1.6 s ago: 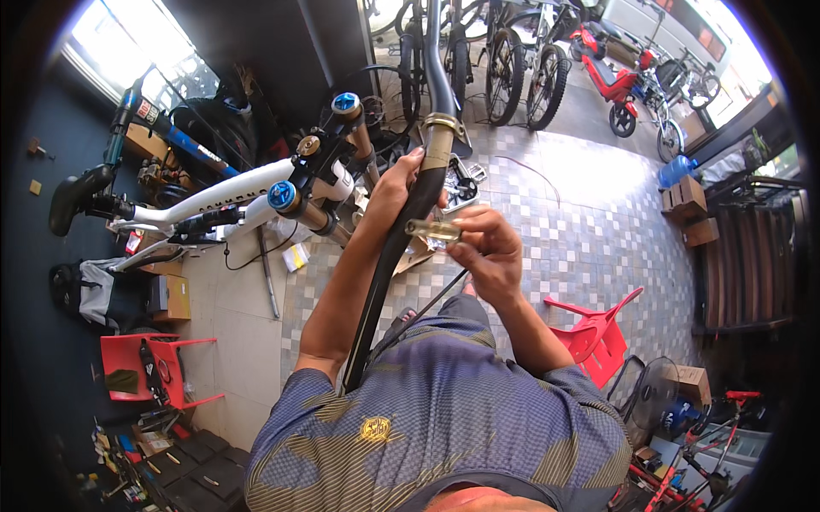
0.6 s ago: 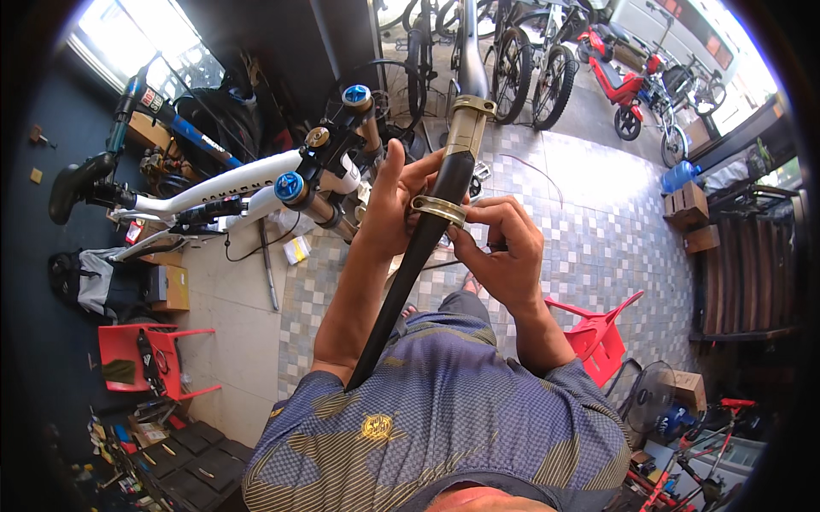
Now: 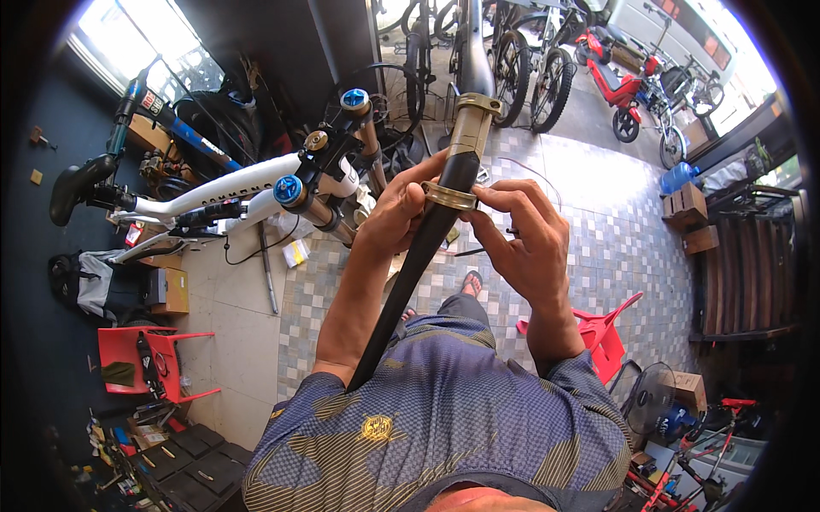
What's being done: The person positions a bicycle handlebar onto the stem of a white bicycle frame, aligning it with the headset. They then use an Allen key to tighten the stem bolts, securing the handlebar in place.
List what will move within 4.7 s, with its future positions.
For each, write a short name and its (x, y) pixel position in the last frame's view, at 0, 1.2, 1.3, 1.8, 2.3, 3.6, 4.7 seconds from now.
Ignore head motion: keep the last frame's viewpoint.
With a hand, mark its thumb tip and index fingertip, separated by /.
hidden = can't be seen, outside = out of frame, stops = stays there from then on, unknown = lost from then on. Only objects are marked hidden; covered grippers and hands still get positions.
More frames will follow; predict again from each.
black riser handlebar with gold center: (470, 133) (474, 127) (474, 127) (487, 136) (490, 141) (492, 178) (474, 167)
gold stem clamp ring: (450, 196) (454, 186) (462, 174) (473, 181) (476, 187) (472, 217) (455, 198)
gold stem clamp ring: (478, 104) (484, 96) (484, 95) (496, 106) (496, 107) (506, 142) (490, 127)
long black Allen key: (479, 250) (483, 239) (485, 235) (511, 214) hidden (465, 259) hidden
left hand: (409, 192)/(457, 151) (373, 173)/(467, 153) (396, 184)/(466, 152) (443, 186)/(478, 157) (469, 189)/(479, 154) (463, 252)/(448, 191) (455, 236)/(446, 189)
right hand: (471, 215)/(482, 192) (476, 208)/(489, 187) (482, 198)/(495, 173) (486, 200)/(523, 92) (496, 206)/(522, 99) (495, 231)/(463, 203) (458, 226)/(513, 151)

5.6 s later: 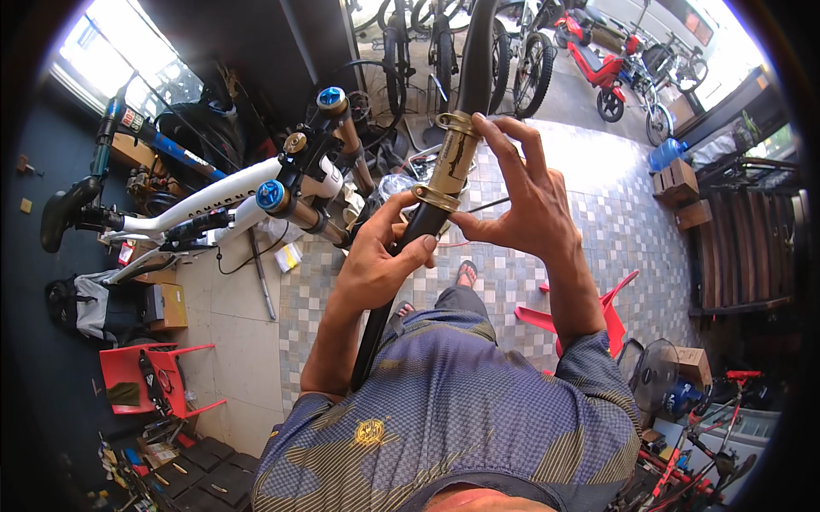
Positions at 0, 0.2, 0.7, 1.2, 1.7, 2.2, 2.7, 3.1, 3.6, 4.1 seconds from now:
black riser handlebar with gold center: (450, 165) (449, 177) (456, 167) (455, 163) (460, 163) (464, 164) (473, 162) (461, 158) (464, 150) (465, 151)
gold stem clamp ring: (437, 197) (436, 210) (441, 204) (441, 199) (447, 198) (453, 200) (464, 189) (454, 186) stops
gold stem clamp ring: (460, 124) (454, 136) (463, 128) (460, 128) (465, 129) (469, 130) (476, 132) (468, 130) (468, 115) (471, 115)
long black Allen key: (492, 204) (494, 206) (499, 213) (497, 209) (505, 211) (508, 215) (494, 236) (502, 223) (515, 204) (513, 215)
left hand: (432, 241)/(427, 203) (430, 219)/(432, 207) (437, 216)/(450, 206) (433, 208)/(446, 207) (438, 209)/(455, 211) (437, 201)/(459, 225) (442, 192)/(458, 229) (447, 190)/(468, 201) (452, 194)/(453, 182) (446, 192)/(462, 197)
right hand: (460, 214)/(482, 119) (458, 227)/(474, 125) (466, 221)/(484, 112) (468, 215)/(477, 113) (474, 213)/(483, 120) (479, 214)/(486, 122) (490, 207)/(490, 124) (475, 206)/(488, 117) (483, 197)/(498, 109) (477, 200)/(502, 118)

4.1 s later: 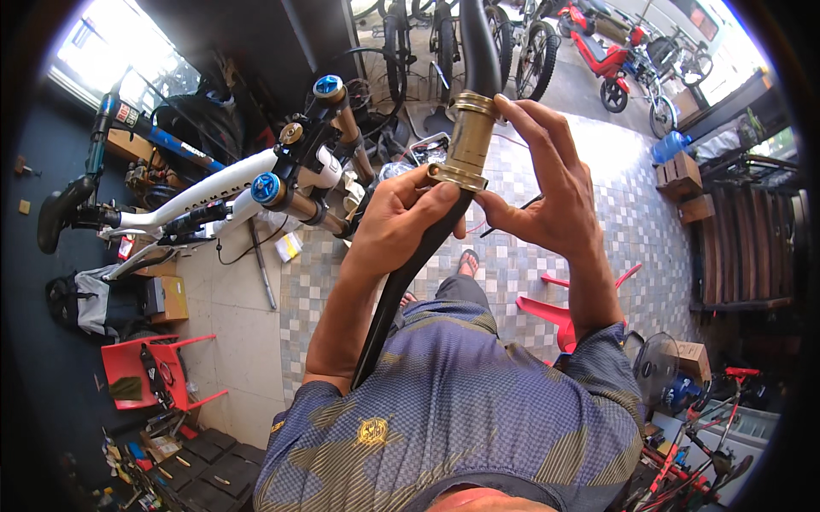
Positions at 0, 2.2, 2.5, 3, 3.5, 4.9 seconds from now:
black riser handlebar with gold center: (469, 142) (463, 184) (457, 176) (468, 185) (481, 189) (477, 206)
gold stem clamp ring: (457, 175) (449, 222) (448, 213) (457, 223) (466, 227) (461, 241)
gold stem clamp ring: (475, 105) (474, 146) (469, 139) (483, 150) (496, 151) (494, 173)
left hand: (449, 185)/(466, 190) (461, 272)/(445, 259) (462, 255)/(436, 237) (464, 268)/(445, 254) (471, 288)/(459, 292) (457, 317)/(445, 309)
right hand: (482, 193)/(509, 108) (480, 234)/(435, 210) (473, 224)/(435, 197) (482, 228)/(437, 216) (499, 240)/(436, 216) (465, 261)/(435, 233)

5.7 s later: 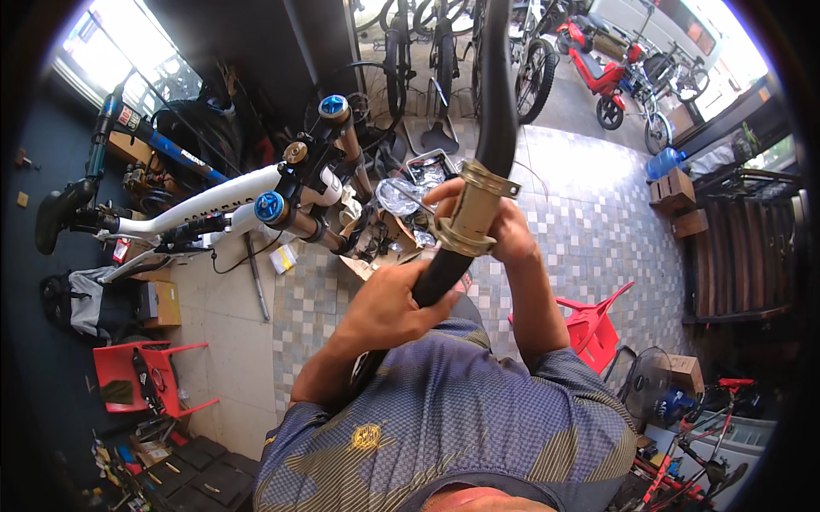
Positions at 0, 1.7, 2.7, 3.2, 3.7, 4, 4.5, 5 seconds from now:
black riser handlebar with gold center: (474, 210) (439, 231) (416, 232) (355, 181) (326, 157) (323, 171) (351, 171) (369, 140)
gold stem clamp ring: (463, 238) (418, 246) (395, 245) (333, 197) (309, 172) (311, 189) (337, 191) (351, 165)
gold stem clamp ring: (488, 179) (458, 216) (433, 216) (373, 159) (339, 135) (333, 150) (357, 146) (380, 121)
left hand: (451, 299)/(435, 291) (423, 264)/(403, 256) (388, 262)/(371, 252) (341, 234)/(301, 210) (330, 211)/(276, 171) (323, 212)/(268, 196) (358, 239)/(314, 249) (362, 218)/(297, 193)
right hand: (525, 232)/(437, 193) (462, 186)/(438, 194) (453, 194)/(412, 174) (424, 83)/(412, 98) (364, 63)/(371, 87) (345, 76)/(351, 97) (383, 65)/(362, 80) (454, 68)/(418, 58)

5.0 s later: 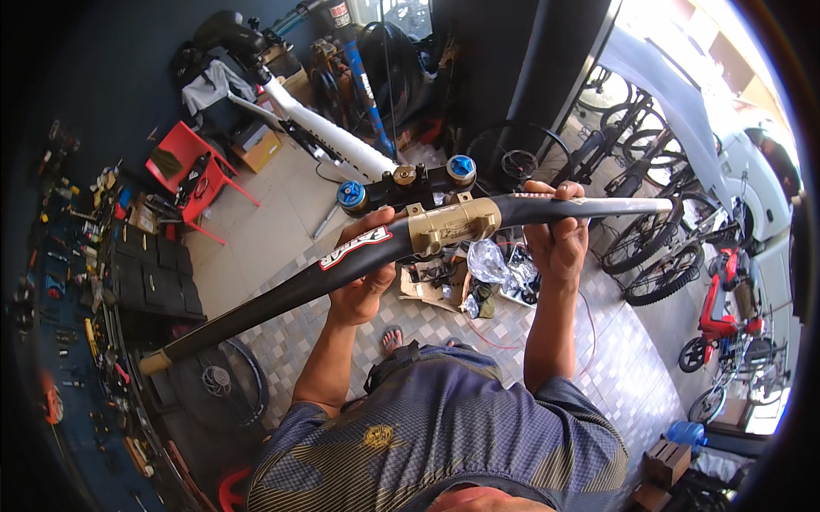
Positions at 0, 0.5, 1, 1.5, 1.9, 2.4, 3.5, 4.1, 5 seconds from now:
black riser handlebar with gold center: (452, 223) (453, 232) (482, 250) (544, 301) (485, 317) (392, 332) (333, 381) (336, 376) (412, 337)
gold stem clamp ring: (423, 228) (422, 232) (450, 250) (527, 301) (467, 324) (377, 341) hidden (317, 366) (378, 344)
gold stem clamp ring: (474, 216) (480, 231) (507, 251) (562, 296) (501, 306) (408, 324) (354, 380) (485, 351) (502, 426)
left hand: (390, 271)/(373, 208) (392, 266)/(388, 200) (420, 279)/(426, 221) (482, 348)/(483, 360) (474, 304)/(473, 325) (389, 335)/(393, 350) (317, 393)/(316, 393) (315, 392)/(314, 391) (399, 318)/(428, 354)
right hand: (575, 227)/(560, 191) (576, 271)/(579, 234) (593, 300)/(597, 264) (622, 254)/(614, 260) (551, 251)/(539, 263) (465, 311)/(486, 315) (338, 383)/(344, 379) (482, 355)/(485, 352) (509, 412)/(510, 396)

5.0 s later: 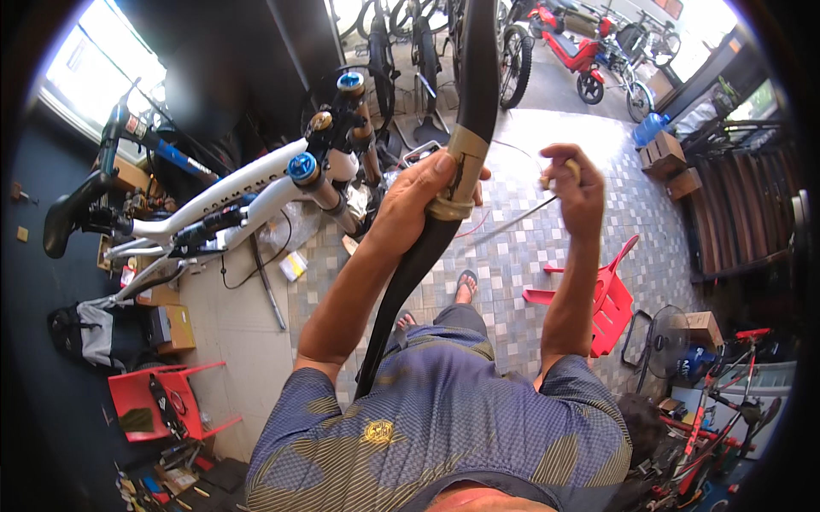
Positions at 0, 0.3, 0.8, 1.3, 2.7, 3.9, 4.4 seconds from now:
black riser handlebar with gold center: (463, 166) (470, 119) (474, 112) (454, 124) (458, 123) (458, 134) (469, 124)
gold stem clamp ring: (451, 206) (463, 155) (472, 142) (449, 156) (449, 149) (452, 156) (461, 147)
long black Allen key: (519, 219) (520, 246) (480, 222) (475, 240) (562, 133) hidden hidden
left hand: (445, 154)/(481, 171) (469, 115)/(478, 116) (481, 111)/(475, 102) (488, 71)/(472, 79) (490, 59)/(479, 79) (490, 81)/(467, 95) (503, 76)/(484, 85)
right hand: (556, 162)/(543, 154) (515, 166)/(500, 144) (458, 141)/(464, 136) (456, 142)/(448, 157) (586, 99)/(560, 109) (440, 143)/(443, 159) (451, 133)/(446, 147)

